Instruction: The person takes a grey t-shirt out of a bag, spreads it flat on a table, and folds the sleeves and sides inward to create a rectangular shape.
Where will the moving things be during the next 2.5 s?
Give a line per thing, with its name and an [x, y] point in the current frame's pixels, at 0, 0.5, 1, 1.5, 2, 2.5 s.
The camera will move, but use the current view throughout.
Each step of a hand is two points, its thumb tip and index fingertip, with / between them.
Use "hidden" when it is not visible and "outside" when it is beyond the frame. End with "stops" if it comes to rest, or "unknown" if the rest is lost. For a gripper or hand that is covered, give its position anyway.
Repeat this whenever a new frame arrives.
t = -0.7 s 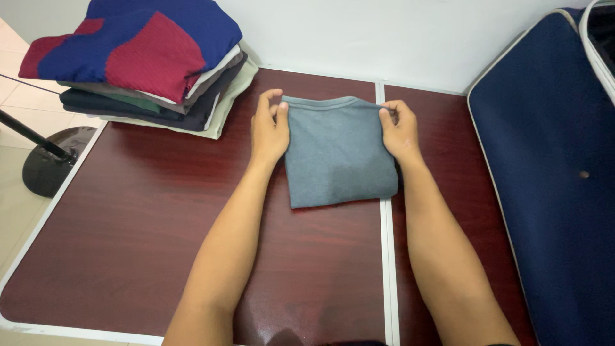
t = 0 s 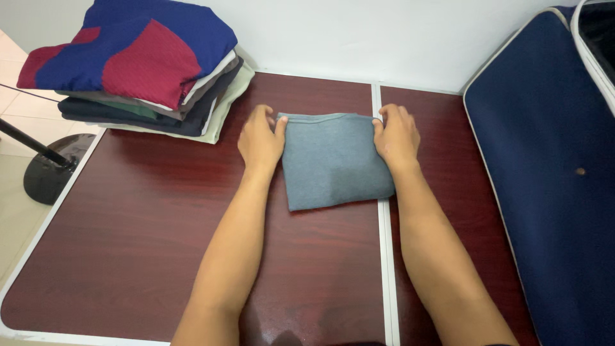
left hand: [285, 117]/[273, 112] [346, 147]/[324, 120] [310, 135]/[287, 108] [365, 160]/[344, 124] [345, 150]/[326, 120] [325, 146]/[306, 117]
right hand: [375, 120]/[382, 112] [334, 139]/[344, 114] [353, 133]/[371, 109] [317, 159]/[318, 124] [323, 154]/[328, 122] [350, 141]/[363, 115]

